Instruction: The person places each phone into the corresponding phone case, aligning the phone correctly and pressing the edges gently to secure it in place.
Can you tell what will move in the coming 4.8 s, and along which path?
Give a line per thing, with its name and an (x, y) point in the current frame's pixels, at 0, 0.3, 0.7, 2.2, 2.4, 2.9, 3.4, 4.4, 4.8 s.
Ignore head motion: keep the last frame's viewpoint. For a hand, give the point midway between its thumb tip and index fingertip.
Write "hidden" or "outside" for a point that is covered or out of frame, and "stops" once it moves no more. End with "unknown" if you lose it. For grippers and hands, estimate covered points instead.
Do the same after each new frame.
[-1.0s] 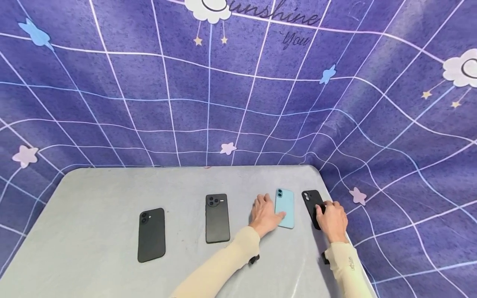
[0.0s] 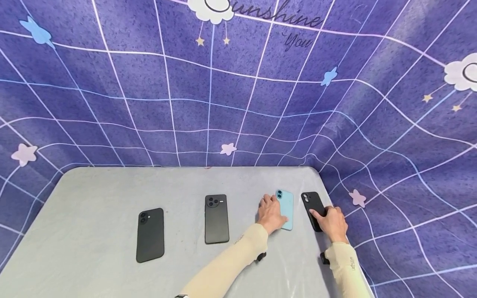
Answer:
light blue phone: (285, 209) (285, 209) (285, 209) (285, 210) (284, 211) (281, 214) (275, 216) (265, 218) (263, 217)
black phone case: (315, 210) (315, 211) (314, 210) (314, 212) (313, 213) (309, 216) (306, 217) (294, 218) (284, 215)
left hand: (276, 208) (278, 209) (278, 210) (273, 208) (270, 207) (269, 210) (263, 209) (252, 212) (250, 212)
right hand: (313, 212) (313, 212) (313, 211) (318, 209) (317, 211) (313, 215) (309, 217) (298, 217) (288, 213)

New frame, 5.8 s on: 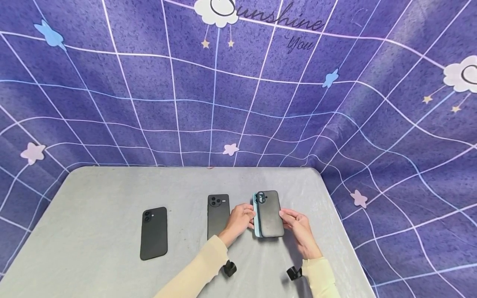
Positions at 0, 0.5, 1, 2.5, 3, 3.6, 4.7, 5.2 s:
light blue phone: (258, 215) (258, 216) (259, 217) (261, 218) (267, 218) (267, 217) (269, 216) (269, 221)
right hand: (274, 212) (273, 212) (272, 213) (271, 216) (270, 216) (270, 214) (267, 219) (267, 224)

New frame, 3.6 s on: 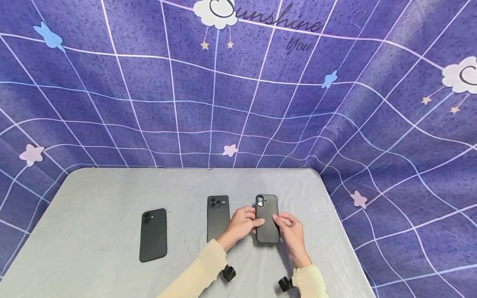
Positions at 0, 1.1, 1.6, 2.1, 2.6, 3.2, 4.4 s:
light blue phone: (267, 219) (269, 217) (269, 222) (267, 229) (266, 235) (267, 230) (272, 228)
black phone case: (268, 219) (270, 217) (270, 222) (267, 229) (266, 235) (267, 230) (272, 228)
left hand: (258, 218) (258, 216) (256, 219) (254, 212) (254, 218) (251, 215) (249, 222)
right hand: (270, 216) (266, 220) (266, 225) (264, 231) (265, 238) (270, 229) (280, 220)

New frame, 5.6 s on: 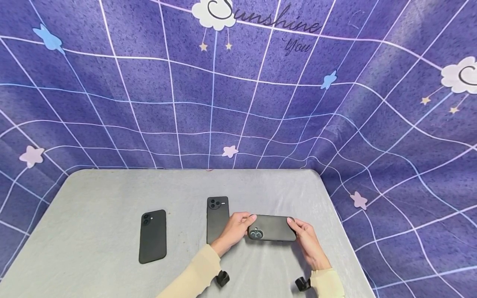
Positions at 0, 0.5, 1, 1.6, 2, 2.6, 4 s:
light blue phone: (272, 228) (273, 227) (273, 228) (274, 228) (274, 228) (276, 227) (273, 218)
black phone case: (272, 228) (273, 227) (273, 228) (274, 228) (274, 228) (276, 227) (273, 218)
left hand: (250, 222) (252, 220) (251, 221) (253, 220) (254, 223) (255, 231) (254, 221)

